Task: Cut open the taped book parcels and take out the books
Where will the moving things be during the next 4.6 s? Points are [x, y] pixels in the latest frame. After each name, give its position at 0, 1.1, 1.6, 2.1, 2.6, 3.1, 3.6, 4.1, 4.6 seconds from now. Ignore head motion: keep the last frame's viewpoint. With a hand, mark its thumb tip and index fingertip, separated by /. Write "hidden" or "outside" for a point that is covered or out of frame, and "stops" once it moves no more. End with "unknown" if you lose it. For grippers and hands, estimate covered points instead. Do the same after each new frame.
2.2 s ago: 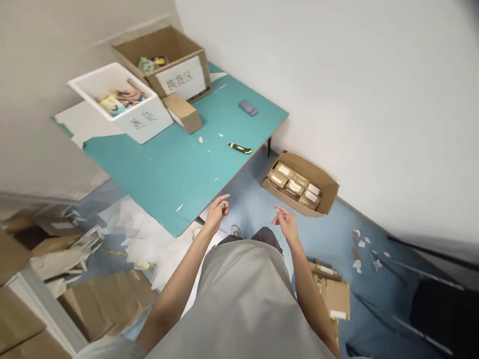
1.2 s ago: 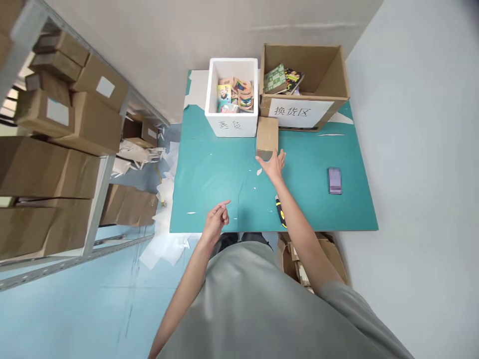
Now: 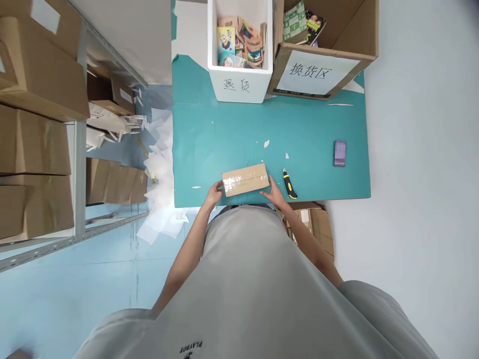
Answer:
small taped cardboard parcel: [245, 179] [241, 165] [243, 174] [243, 176] [245, 171] [244, 172] [243, 168] [240, 174] [256, 172]
left hand: [226, 194]/[227, 181] [225, 187]/[222, 177] [222, 178]/[220, 174] [220, 187]/[218, 180] [225, 181]/[224, 178] [221, 185]/[221, 182] [222, 179]/[221, 176] [213, 179]/[212, 176] [262, 193]/[264, 180]
right hand: [258, 191]/[266, 175] [262, 181]/[261, 178] [266, 173]/[264, 171] [267, 180]/[265, 177] [263, 176]/[262, 177] [266, 180]/[263, 179] [263, 175]/[263, 175] [262, 173]/[262, 173] [278, 172]/[278, 170]

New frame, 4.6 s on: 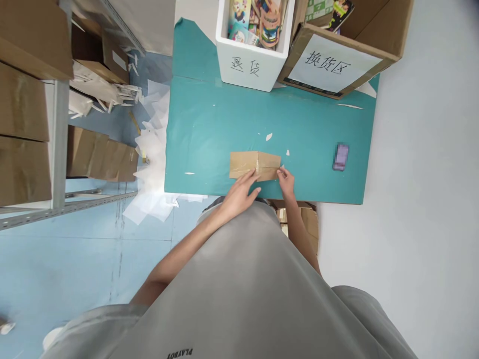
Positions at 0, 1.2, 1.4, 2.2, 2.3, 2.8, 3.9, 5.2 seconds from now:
small taped cardboard parcel: [254, 166] [219, 157] [228, 160] [242, 164] [242, 164] [242, 154] [249, 177] [261, 178]
yellow and black utility knife: [287, 181] [287, 181] [287, 181] [287, 181] [287, 181] [287, 181] [282, 181] [257, 183]
left hand: [259, 188]/[262, 176] [197, 165]/[190, 161] [210, 168]/[202, 162] [223, 185]/[223, 177] [221, 182]/[221, 176] [223, 155]/[222, 149] [228, 182]/[226, 173] [243, 187]/[241, 176]
right hand: [277, 168]/[277, 167] [200, 191]/[203, 165] [235, 178]/[239, 159] [256, 184]/[260, 178] [256, 184]/[260, 179] [258, 153]/[260, 146] [278, 182]/[279, 179] [257, 185]/[253, 180]

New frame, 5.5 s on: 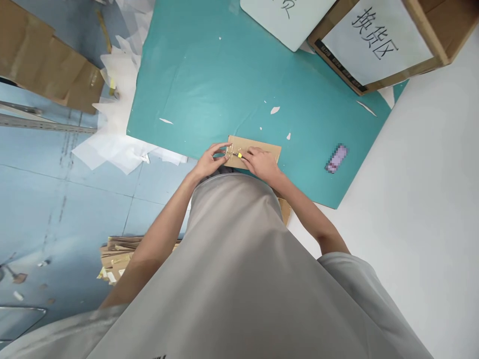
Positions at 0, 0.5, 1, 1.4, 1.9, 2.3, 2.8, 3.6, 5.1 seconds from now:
small taped cardboard parcel: [253, 154] [253, 153] [253, 153] [252, 153] [246, 154] [229, 147] [248, 144] [261, 146] [264, 146]
yellow and black utility knife: [244, 157] [245, 156] [260, 157] [296, 163] [293, 166] [273, 160] [281, 158] [284, 159] [260, 166]
left hand: [229, 158]/[231, 145] [229, 157]/[231, 144] [231, 156]/[231, 143] [231, 156]/[230, 143] [224, 152]/[223, 141] [203, 143]/[201, 133] [231, 156]/[226, 135] [248, 139]/[241, 139] [246, 138]/[243, 139]
right hand: [242, 159]/[240, 153] [243, 158]/[242, 152] [253, 155]/[249, 152] [288, 162]/[282, 161] [285, 165]/[280, 161] [265, 161]/[262, 156] [278, 152]/[274, 149] [277, 159]/[276, 147] [255, 166]/[251, 159]

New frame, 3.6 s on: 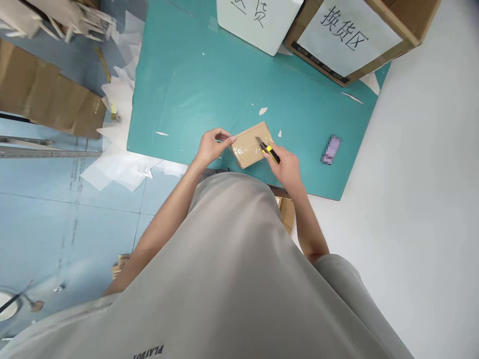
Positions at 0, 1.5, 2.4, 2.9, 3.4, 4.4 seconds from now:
yellow and black utility knife: [271, 152] [247, 160] [284, 155] [275, 166] [273, 160] [273, 155]
left hand: [237, 139]/[231, 140] [235, 138]/[232, 140] [235, 135]/[233, 137] [252, 144]/[246, 128] stops
right hand: [267, 154]/[265, 143] [246, 162]/[242, 157] [282, 150]/[282, 144] [274, 157]/[275, 152] [273, 162]/[273, 158] [273, 160]/[273, 155]

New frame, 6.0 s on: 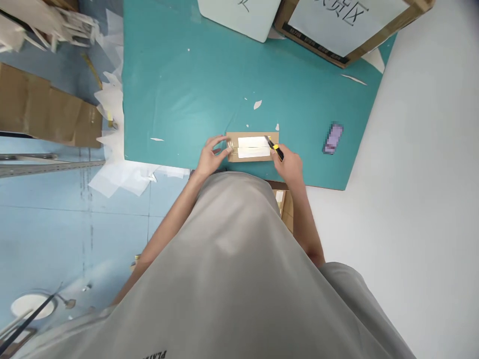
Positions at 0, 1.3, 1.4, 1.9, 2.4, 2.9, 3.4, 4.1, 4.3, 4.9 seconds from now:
small taped cardboard parcel: [252, 147] [251, 146] [251, 146] [251, 146] [251, 145] [250, 147] [252, 146] [234, 146] [253, 141] [257, 149]
yellow and black utility knife: [278, 151] [258, 144] [267, 143] [264, 148] [250, 145] [254, 146] [301, 146] [269, 158] [286, 151] [286, 148]
left hand: [230, 149]/[228, 139] [232, 152]/[230, 141] [232, 152]/[230, 141] [233, 151]/[230, 141] [232, 151]/[230, 141] [232, 152]/[230, 141] [233, 151]/[229, 141] [212, 152]/[203, 138] [233, 156]/[230, 138] [243, 147]/[240, 141]
right hand: [274, 151]/[273, 149] [244, 148]/[246, 149] [252, 146]/[255, 148] [262, 149]/[261, 147] [247, 148]/[247, 146] [249, 147]/[245, 147] [290, 146]/[290, 149] [257, 150]/[264, 157] [273, 144]/[279, 150] [280, 149]/[281, 140]

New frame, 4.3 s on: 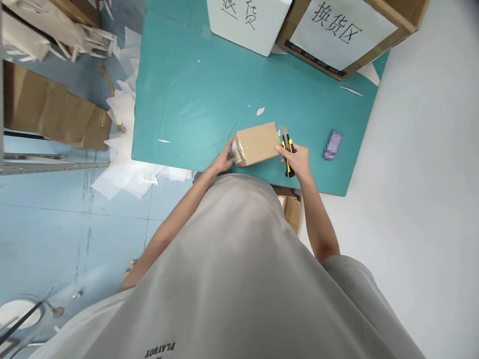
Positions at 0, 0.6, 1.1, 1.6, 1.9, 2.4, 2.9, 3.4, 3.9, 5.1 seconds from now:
small taped cardboard parcel: [256, 145] [260, 151] [261, 151] [261, 150] [261, 149] [264, 153] [263, 151] [262, 151] [262, 152] [243, 144]
yellow and black utility knife: [287, 154] [288, 151] [255, 165] [252, 164] [252, 165] [258, 177] [287, 169] [285, 175] [281, 173] [256, 182]
left hand: [237, 159]/[233, 142] [247, 149]/[244, 144] [247, 149]/[244, 144] [249, 149]/[244, 144] [249, 148]/[244, 145] [247, 151]/[245, 147] [250, 144]/[248, 138] [259, 149]/[257, 140] [258, 150]/[256, 142] [245, 143]/[245, 134]
right hand: [276, 147]/[281, 153] [282, 151]/[283, 143] [253, 168]/[254, 154] [251, 167]/[251, 154] [252, 167]/[252, 156] [261, 182]/[260, 173] [284, 154]/[282, 152] [284, 164]/[284, 157] [281, 172]/[285, 164] [255, 173]/[263, 168]

